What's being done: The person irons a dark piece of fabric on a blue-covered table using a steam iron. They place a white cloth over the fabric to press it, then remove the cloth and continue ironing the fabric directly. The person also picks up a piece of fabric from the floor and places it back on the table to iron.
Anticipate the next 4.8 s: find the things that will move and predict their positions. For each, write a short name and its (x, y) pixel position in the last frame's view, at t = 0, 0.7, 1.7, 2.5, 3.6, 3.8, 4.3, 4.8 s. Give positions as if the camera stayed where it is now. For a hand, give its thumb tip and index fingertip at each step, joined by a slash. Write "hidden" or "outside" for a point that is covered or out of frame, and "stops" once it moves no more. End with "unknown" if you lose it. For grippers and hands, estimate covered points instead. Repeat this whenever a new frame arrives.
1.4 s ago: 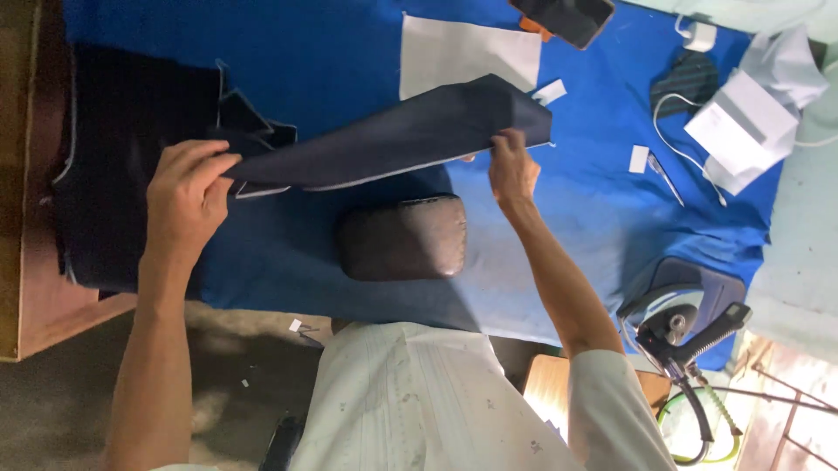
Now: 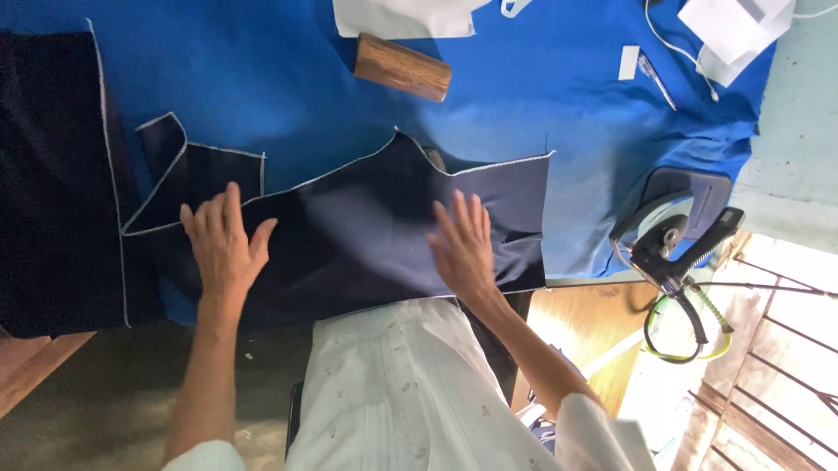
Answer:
navy fabric panel with white stitched edges: (367, 235) (366, 236) (344, 237) (325, 246) (354, 242) (350, 254) (336, 259) (341, 251)
steam iron with black handle: (672, 243) (669, 235) (433, 241) (389, 245) (533, 277) (547, 267) (565, 257) (430, 249)
left hand: (270, 218)/(235, 190) (238, 240)/(232, 228) (293, 185)/(283, 160) (279, 179)/(284, 170) (385, 313)/(384, 287) (379, 330)/(375, 314) (456, 279)/(462, 254) (325, 253)/(293, 217)
right hand: (433, 236)/(436, 206) (690, 214)/(730, 225) (413, 250)/(440, 235) (355, 245)/(387, 247) (518, 273)/(531, 277) (531, 258)/(547, 265) (563, 225)/(566, 247) (416, 286)/(444, 255)

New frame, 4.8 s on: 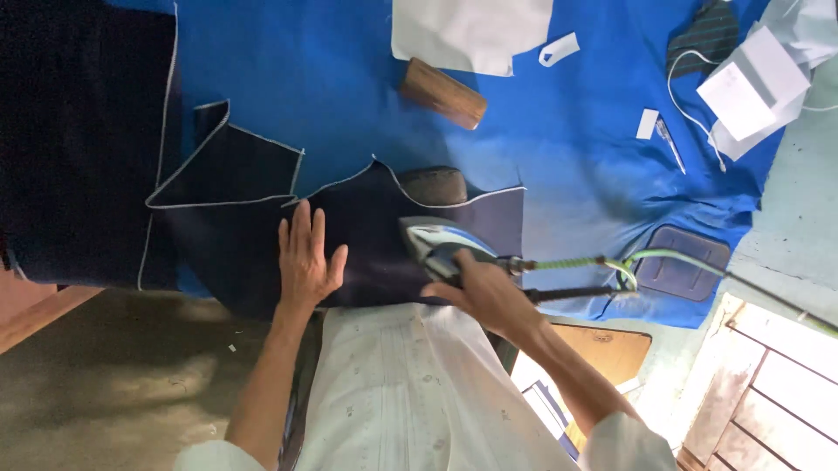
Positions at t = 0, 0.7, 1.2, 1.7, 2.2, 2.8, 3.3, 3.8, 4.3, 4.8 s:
navy fabric panel with white stitched edges: (360, 249) (353, 256) (368, 251) (356, 268) (368, 263) (348, 253) (343, 250) (336, 254) (358, 250) (353, 254)
steam iron with black handle: (452, 255) (414, 190) (551, 271) (675, 302) (685, 308) stops
left hand: (345, 248)/(322, 209) (306, 205)/(298, 180) (342, 196)/(323, 186) (321, 244)/(299, 230) (374, 218)/(358, 211) (387, 218)/(369, 205) (390, 216)/(375, 205) (385, 216)/(376, 207) (363, 193)/(353, 183) (377, 210)/(367, 203)
right hand: (427, 292)/(456, 269) (360, 177)/(396, 192) (529, 241)/(518, 248) (702, 264)/(673, 292) (614, 293)/(630, 285) (348, 268)/(359, 249) (346, 268)/(357, 252) (349, 267)/(357, 252) (360, 280)/(363, 275) (361, 282)/(365, 266)

